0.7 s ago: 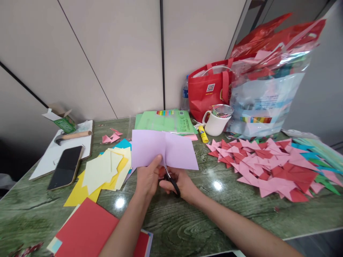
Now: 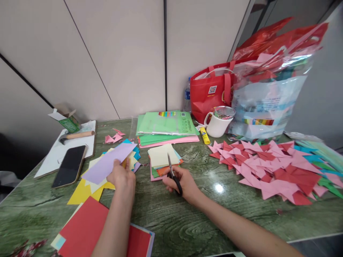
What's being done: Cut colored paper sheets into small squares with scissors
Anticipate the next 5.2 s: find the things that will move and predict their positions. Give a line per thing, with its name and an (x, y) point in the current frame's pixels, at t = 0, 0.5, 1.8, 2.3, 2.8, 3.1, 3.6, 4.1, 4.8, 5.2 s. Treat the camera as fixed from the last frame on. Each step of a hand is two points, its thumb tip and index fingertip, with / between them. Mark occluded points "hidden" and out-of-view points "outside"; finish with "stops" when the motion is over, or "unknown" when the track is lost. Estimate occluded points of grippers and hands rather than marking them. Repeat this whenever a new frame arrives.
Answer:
black-handled scissors: (173, 175) (187, 166) (189, 165) (188, 171) (189, 165) (187, 165) (187, 166) (187, 165) (177, 172) (167, 181)
pale yellow paper sheet: (163, 155) (163, 155) (159, 149) (177, 148) (172, 145) (173, 150) (165, 145) (163, 146) (145, 141) (150, 145)
left hand: (120, 159)/(110, 164) (141, 150)/(142, 153) (150, 154)/(144, 142) (167, 161)/(171, 155) (167, 164)/(171, 155) (173, 161)/(174, 152) (151, 149)/(158, 145) (147, 148)/(152, 143) (148, 148)/(142, 139) (154, 151)/(150, 144)
right hand: (163, 179)/(165, 176) (178, 164)/(179, 161) (181, 160)/(182, 158) (181, 161)/(186, 156) (181, 161)/(184, 149) (178, 163)/(181, 151) (177, 163)/(181, 154) (178, 162)/(183, 158) (165, 178)/(168, 169) (160, 196)/(159, 183)

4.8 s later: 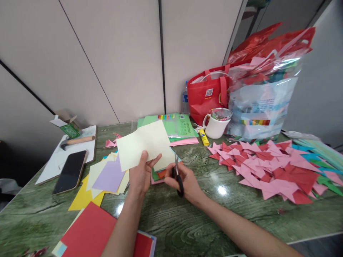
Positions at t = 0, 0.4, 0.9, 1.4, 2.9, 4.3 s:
black-handled scissors: (177, 175) (167, 184) (172, 180) stops
pale yellow paper sheet: (145, 145) (150, 148) (156, 149) (156, 150) (156, 151) (159, 154)
left hand: (147, 151)/(141, 143) (153, 155)/(149, 148) (157, 160)/(152, 153) (156, 161)/(151, 153) (157, 159)/(152, 154) (159, 159)/(151, 152)
right hand: (165, 181)/(168, 172) (160, 199)/(160, 186) (163, 191)/(163, 179) (163, 188)/(164, 180) (162, 189)/(163, 180) (163, 186)/(162, 176)

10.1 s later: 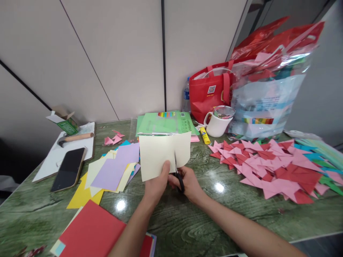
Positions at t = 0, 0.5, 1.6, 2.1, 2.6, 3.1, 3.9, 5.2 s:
black-handled scissors: (178, 175) (178, 175) (178, 175) (179, 175) (178, 176) (179, 176) (179, 175) (195, 165)
pale yellow paper sheet: (165, 154) (165, 155) (166, 155) (166, 155) (165, 155) (165, 155) (166, 155) (165, 191)
right hand: (166, 178)/(171, 177) (166, 177)/(171, 178) (165, 178)/(171, 177) (165, 179)/(172, 178) (165, 178)/(169, 177) (166, 178)/(172, 178) (166, 177)/(171, 178) (191, 157)/(184, 155)

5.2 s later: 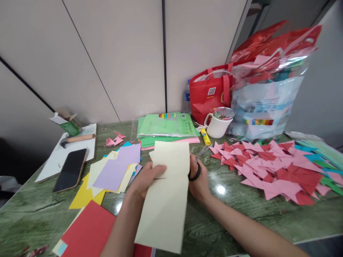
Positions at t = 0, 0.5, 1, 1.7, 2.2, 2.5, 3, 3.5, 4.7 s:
black-handled scissors: (196, 166) (194, 163) (197, 162) (193, 160) (237, 164) (235, 173) (226, 191) (223, 167) (170, 180)
pale yellow paper sheet: (167, 191) (175, 184) (167, 165) (159, 148) (153, 149) (152, 149) (154, 149) (151, 146) (146, 152)
pile of pink and red folded paper pieces: (269, 171) (269, 171) (269, 171) (269, 171) (271, 165) (268, 169) (258, 177) (256, 186) (251, 178)
left hand: (167, 167)/(166, 168) (154, 150)/(168, 156) (185, 187)/(183, 170) (165, 158)/(161, 148) (161, 158)/(152, 147) (160, 158)/(153, 149) (162, 158)/(157, 153) (158, 155)/(147, 145) (152, 156)/(149, 152)
right hand: (192, 157)/(185, 155) (183, 160)/(184, 156) (187, 157)/(189, 153) (179, 156)/(184, 153) (237, 162)/(232, 153) (232, 169)/(231, 161) (219, 189)/(216, 175) (213, 168)/(210, 156) (168, 197)/(163, 181)

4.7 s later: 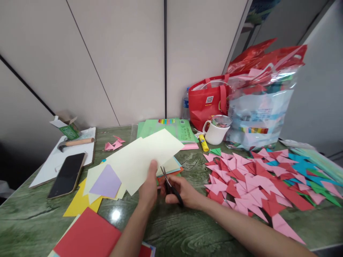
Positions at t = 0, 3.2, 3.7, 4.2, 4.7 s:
pale yellow paper sheet: (146, 158) hidden hidden (154, 161) (154, 160)
right hand: (168, 204)/(163, 187) (166, 197)/(166, 185) (165, 195)/(167, 186) (165, 194)/(167, 187) (165, 192)/(167, 188)

